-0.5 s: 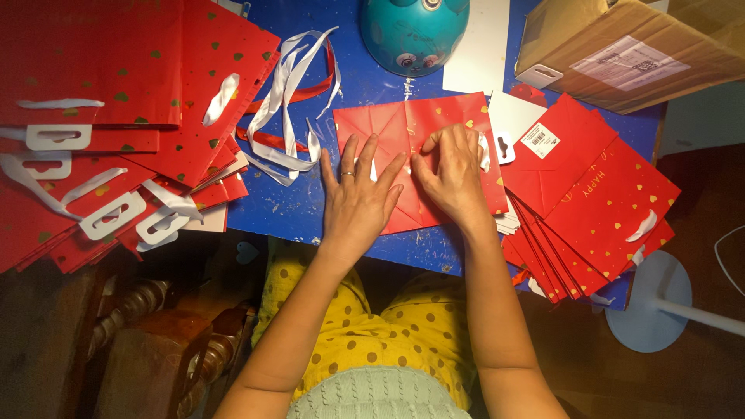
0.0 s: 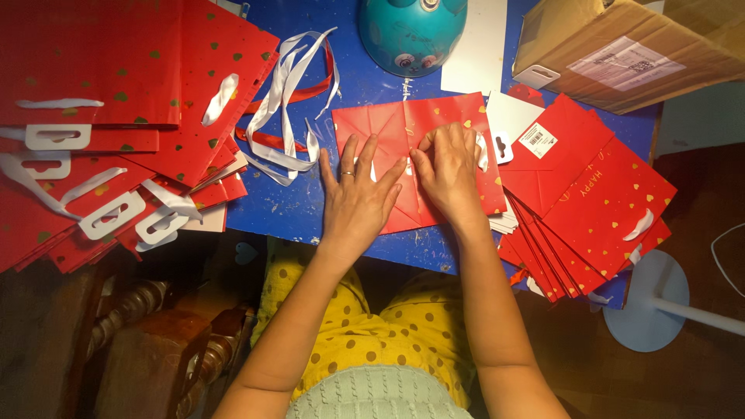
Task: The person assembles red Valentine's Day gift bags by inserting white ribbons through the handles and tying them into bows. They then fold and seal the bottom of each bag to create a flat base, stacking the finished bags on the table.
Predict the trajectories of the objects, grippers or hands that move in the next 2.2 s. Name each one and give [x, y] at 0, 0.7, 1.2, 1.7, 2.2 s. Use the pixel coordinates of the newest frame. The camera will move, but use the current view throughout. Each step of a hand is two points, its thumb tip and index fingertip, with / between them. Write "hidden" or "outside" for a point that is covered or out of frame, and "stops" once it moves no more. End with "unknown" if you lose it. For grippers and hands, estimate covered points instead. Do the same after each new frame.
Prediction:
red gift bag with gold hearts: [418, 162] [420, 161] [418, 161] [417, 160] [479, 172]
left hand: [399, 188]/[404, 161] [401, 186]/[407, 156] [401, 187]/[380, 132] [401, 187]/[378, 132] [412, 188]/[370, 134]
right hand: [415, 153]/[426, 148] [424, 162]/[428, 150] [491, 154]/[502, 127] [485, 149]/[509, 121] [570, 188]/[594, 168]

